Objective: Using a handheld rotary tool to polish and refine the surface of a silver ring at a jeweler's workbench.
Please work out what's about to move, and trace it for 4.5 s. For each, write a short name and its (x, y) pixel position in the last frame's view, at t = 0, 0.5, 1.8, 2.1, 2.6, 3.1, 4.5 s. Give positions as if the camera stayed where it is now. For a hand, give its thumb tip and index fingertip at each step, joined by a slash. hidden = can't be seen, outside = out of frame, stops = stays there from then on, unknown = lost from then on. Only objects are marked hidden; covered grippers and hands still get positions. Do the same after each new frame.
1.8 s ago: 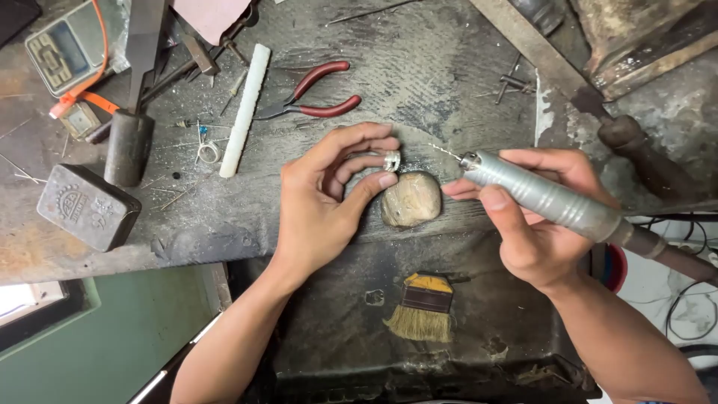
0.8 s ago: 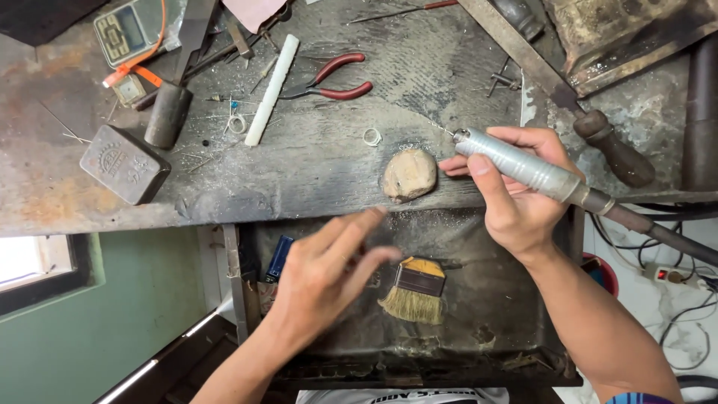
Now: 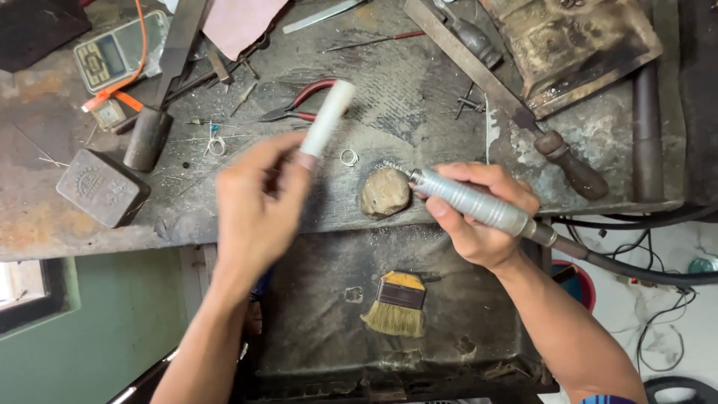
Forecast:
silver ring: (349, 157) (349, 157) (379, 161) (393, 168) stops
silver rotary tool handpiece: (473, 203) (471, 212) (530, 169) (520, 167) (494, 185) (486, 189) (483, 190)
white wax stick: (317, 137) (380, 170) (249, 117) stops
left hand: (306, 158)/(314, 140) (367, 186)/(378, 172) (381, 164)/(390, 149) (390, 169)/(391, 166) (384, 175)/(386, 169) (384, 176)/(386, 172) (387, 170)/(368, 179)
right hand: (435, 200)/(447, 169) (428, 206)/(438, 180) (495, 165)/(539, 130) (485, 167)/(496, 142) (454, 186)/(468, 167) (442, 190)/(466, 168) (438, 189)/(463, 165)

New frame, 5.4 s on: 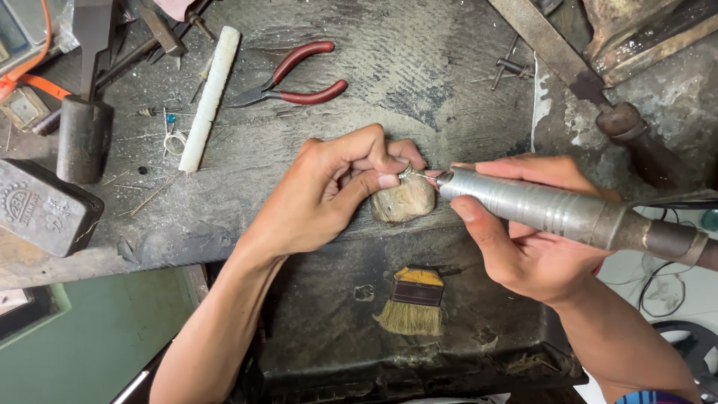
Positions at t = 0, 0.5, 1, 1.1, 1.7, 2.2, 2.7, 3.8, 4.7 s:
silver rotary tool handpiece: (535, 205) (535, 204) (536, 203) (544, 207) (547, 202) (541, 197) (541, 203) (537, 216) (571, 208)
left hand: (400, 171)/(380, 188) (400, 170)/(374, 185) (398, 171)/(378, 186) (397, 170)/(382, 178) (396, 170)/(382, 178) (397, 167)/(382, 183) (397, 167)/(382, 181) (396, 171)/(377, 181) (396, 161)/(396, 161)
right hand: (459, 200)/(494, 167) (454, 201)/(489, 167) (463, 200)/(493, 165) (474, 203)/(510, 170) (481, 199)/(517, 164) (480, 192)/(506, 163) (472, 194)/(501, 162) (451, 203)/(491, 171) (511, 203)/(537, 170)

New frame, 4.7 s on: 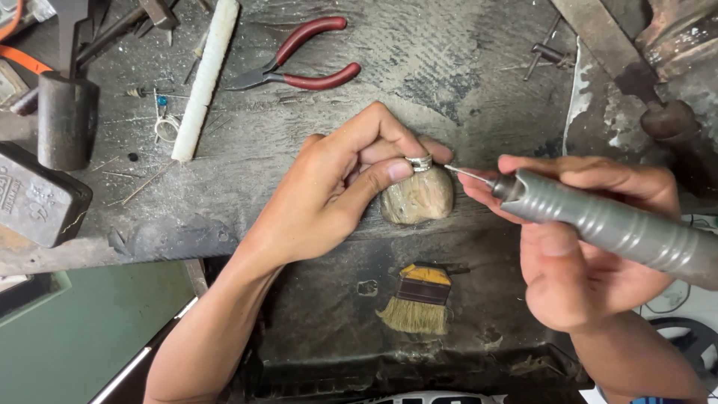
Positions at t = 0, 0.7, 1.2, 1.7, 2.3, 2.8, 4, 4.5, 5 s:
silver rotary tool handpiece: (611, 227) (583, 214) (576, 224) (571, 244) (583, 244) (579, 240) (564, 253) (567, 248) (567, 242)
left hand: (411, 163)/(411, 163) (413, 176)/(411, 177) (413, 171)/(397, 179) (411, 173)/(396, 178) (413, 166)/(408, 171) (413, 162)/(405, 164) (406, 171)/(393, 179) (406, 170)/(390, 178) (417, 172)/(400, 179)
right hand: (541, 216)/(574, 180) (535, 209)/(559, 179) (500, 211)/(573, 180) (478, 217)/(520, 177) (505, 223)/(548, 186) (514, 223)/(550, 190) (472, 215)/(517, 181) (475, 213)/(521, 177) (475, 221)/(509, 175)

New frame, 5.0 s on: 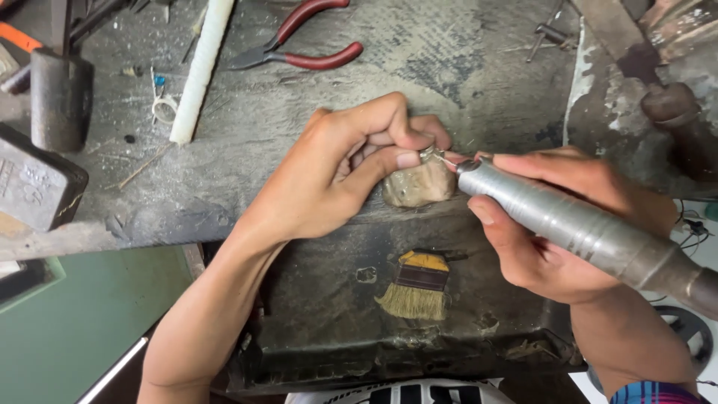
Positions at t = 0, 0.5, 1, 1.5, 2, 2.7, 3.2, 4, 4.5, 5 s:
silver ring: (427, 151) (426, 148) (427, 153) (419, 155) (413, 158) (419, 149) (427, 148) (431, 155) (426, 158) (423, 146)
silver rotary tool handpiece: (568, 221) (575, 223) (570, 217) (504, 35) outside (655, 180) (589, 208) (567, 222) (569, 221) (579, 211)
left hand: (420, 152)/(404, 159) (418, 152)/(407, 154) (420, 152)/(401, 159) (412, 158)/(394, 161) (402, 160)/(396, 158) (411, 151)/(395, 160) (418, 157)/(398, 159) (422, 154)/(402, 167) (419, 159)/(397, 167) (419, 144)/(427, 134)
right hand: (477, 203)/(511, 157) (483, 201)/(523, 162) (469, 195)/(503, 152) (408, 47)/outside (248, 15)/outside (600, 188)/(677, 136) (508, 193)/(558, 165) (468, 196)/(510, 163) (469, 193)/(508, 163) (488, 185)/(529, 157)

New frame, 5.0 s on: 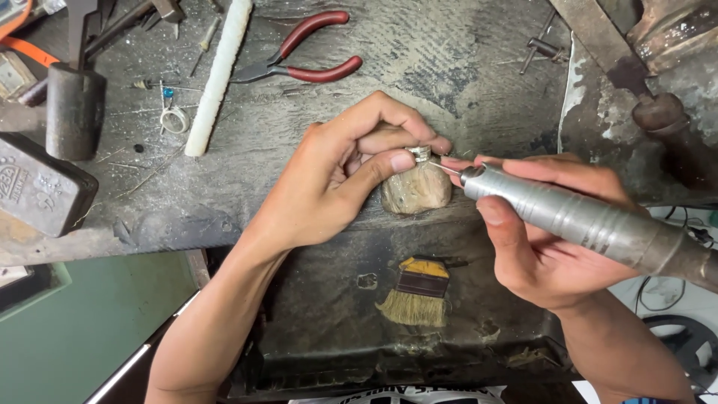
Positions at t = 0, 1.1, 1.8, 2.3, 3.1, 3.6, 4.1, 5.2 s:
silver ring: (420, 154) (425, 148) (425, 153) (424, 157) (427, 162) (427, 160) (425, 153) (412, 126)
silver rotary tool handpiece: (570, 215) (589, 190) (578, 192) (581, 206) (571, 210) (566, 215) (583, 218) (583, 207)
left hand: (416, 152)/(423, 142) (424, 166)/(430, 131) (417, 161)/(441, 147) (417, 163)/(403, 173) (419, 158)/(396, 168) (421, 159)/(396, 172) (415, 153)/(413, 154) (401, 128)/(418, 111)
right hand: (483, 191)/(522, 164) (527, 166)/(556, 145) (510, 180)/(537, 152) (506, 186)/(541, 163) (470, 189)/(519, 158) (470, 195)/(510, 160) (498, 196)/(538, 162) (506, 190)/(551, 160)

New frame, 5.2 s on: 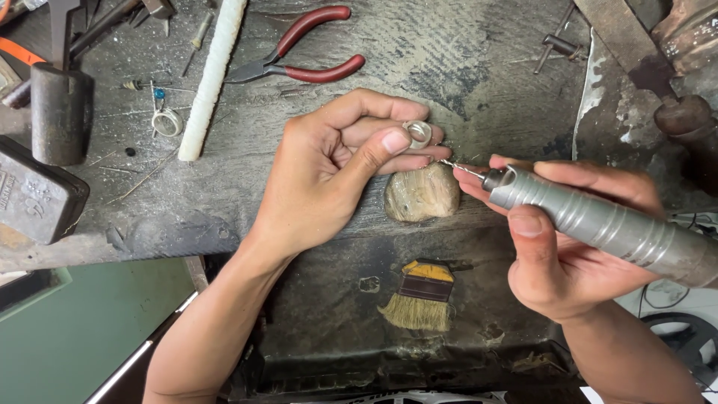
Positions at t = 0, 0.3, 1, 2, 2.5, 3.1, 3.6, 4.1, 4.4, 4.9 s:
silver ring: (416, 134) (417, 135) (424, 153) (420, 159) (420, 163) (422, 164) (425, 162) stops
silver rotary tool handpiece: (600, 222) (603, 219) (618, 183) (618, 175) (633, 176) (596, 199) (591, 221) stops
left hand: (404, 135)/(422, 117) (407, 137)/(424, 115) (420, 170)/(427, 125) (419, 174)/(430, 144) (415, 177)/(431, 152) (414, 170)/(422, 166) (416, 167)/(411, 171) (418, 171)/(417, 174) (417, 172)/(408, 179) (420, 171)/(404, 179)
right hand: (516, 202)/(565, 170) (517, 199)/(561, 167) (561, 193)/(572, 147) (563, 181)/(609, 141) (578, 180)/(625, 148) (542, 196)/(568, 162) (534, 211)/(578, 180) (531, 214)/(572, 179) stops

